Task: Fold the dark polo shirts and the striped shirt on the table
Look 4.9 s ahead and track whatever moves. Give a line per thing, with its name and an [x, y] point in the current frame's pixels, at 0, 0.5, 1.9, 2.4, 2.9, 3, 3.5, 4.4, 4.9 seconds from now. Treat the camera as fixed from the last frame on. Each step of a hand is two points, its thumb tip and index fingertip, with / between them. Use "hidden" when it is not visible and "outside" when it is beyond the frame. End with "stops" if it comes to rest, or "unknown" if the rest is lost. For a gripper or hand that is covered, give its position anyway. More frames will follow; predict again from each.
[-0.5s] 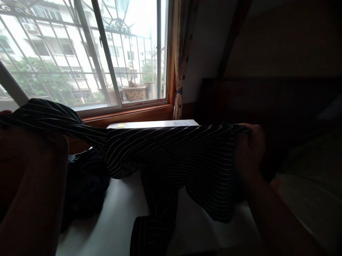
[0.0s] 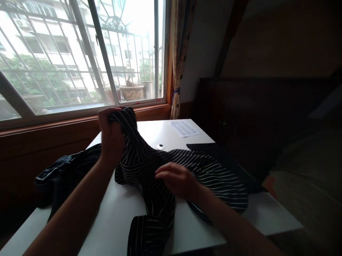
black shirt with white stripes: [163, 178] [179, 181] [178, 178] [161, 175] [148, 164] [152, 171] [159, 178] [159, 181] [163, 169]
left hand: [118, 121]/[121, 112] [175, 186]/[184, 182] [148, 179]/[147, 166] [109, 159]/[103, 149] [76, 115]/[72, 104] [92, 115]/[93, 108] [144, 178]/[146, 175] [147, 230]/[151, 233] [109, 198]/[116, 200]
right hand: [169, 178]/[158, 177] [176, 169]/[175, 164] unknown

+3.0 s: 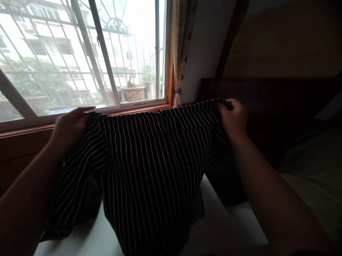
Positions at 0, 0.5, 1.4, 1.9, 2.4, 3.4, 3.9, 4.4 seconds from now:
black shirt with white stripes: [152, 174] [159, 180] [160, 183] [163, 172] [163, 191] stops
left hand: [91, 116]/[92, 109] [144, 180]/[146, 177] [147, 235]/[151, 238] [107, 202]/[114, 204] [127, 249]/[132, 246] outside [143, 242]/[155, 226] [160, 249]/[166, 237]
right hand: [220, 102]/[219, 103] [186, 158]/[186, 158] [201, 211]/[198, 213] [241, 192]/[241, 195] [213, 208]/[213, 213] [203, 239]/[193, 227] outside [179, 200]/[173, 187]

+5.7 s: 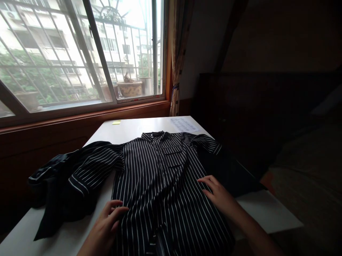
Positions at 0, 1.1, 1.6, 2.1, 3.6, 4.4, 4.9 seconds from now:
black shirt with white stripes: [161, 188] [162, 188] [162, 191] [160, 194] [156, 182] [154, 180] [154, 176]
left hand: [118, 220]/[128, 212] [125, 213]/[128, 200] unknown
right hand: [205, 189]/[197, 182] [198, 187]/[195, 179] [213, 197]/[200, 185] [211, 190]/[205, 188] [159, 153]/[154, 150] [161, 143]/[158, 140] [163, 136]/[160, 136]

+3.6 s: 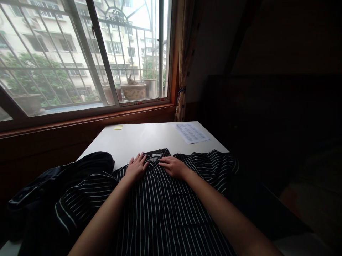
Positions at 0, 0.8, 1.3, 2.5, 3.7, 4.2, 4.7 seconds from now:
black shirt with white stripes: [160, 206] [158, 201] [158, 196] [159, 197] [168, 210] stops
left hand: [148, 163]/[147, 156] [142, 155]/[141, 155] [144, 149]/[144, 149] [152, 157]/[148, 149] [160, 184]/[161, 172] stops
right hand: [165, 168]/[158, 165] [166, 154]/[163, 150] [169, 147]/[165, 146] [161, 155]/[165, 147] unknown

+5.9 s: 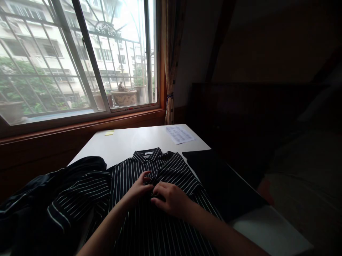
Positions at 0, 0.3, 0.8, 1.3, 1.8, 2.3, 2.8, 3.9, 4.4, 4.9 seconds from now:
left hand: [153, 186]/[151, 173] [150, 188]/[147, 176] [142, 187]/[146, 180] [151, 211]/[160, 196] [138, 209]/[148, 199] [137, 204]/[145, 195] [137, 201]/[140, 202] [139, 196]/[143, 184] [135, 197]/[138, 184] [135, 198]/[138, 183]
right hand: [155, 199]/[155, 195] [174, 178]/[170, 172] [181, 179]/[179, 170] [161, 188]/[157, 175] [172, 180]/[171, 168] unknown

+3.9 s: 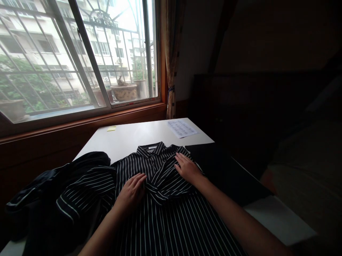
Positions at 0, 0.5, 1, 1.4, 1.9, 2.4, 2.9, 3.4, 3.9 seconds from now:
right hand: [175, 165]/[175, 157] [161, 189]/[158, 173] [179, 173]/[178, 162] [178, 170]/[181, 159] [166, 156]/[169, 149] [167, 156]/[170, 147] [169, 158]/[173, 151] [164, 155]/[166, 148] [164, 155]/[167, 148]

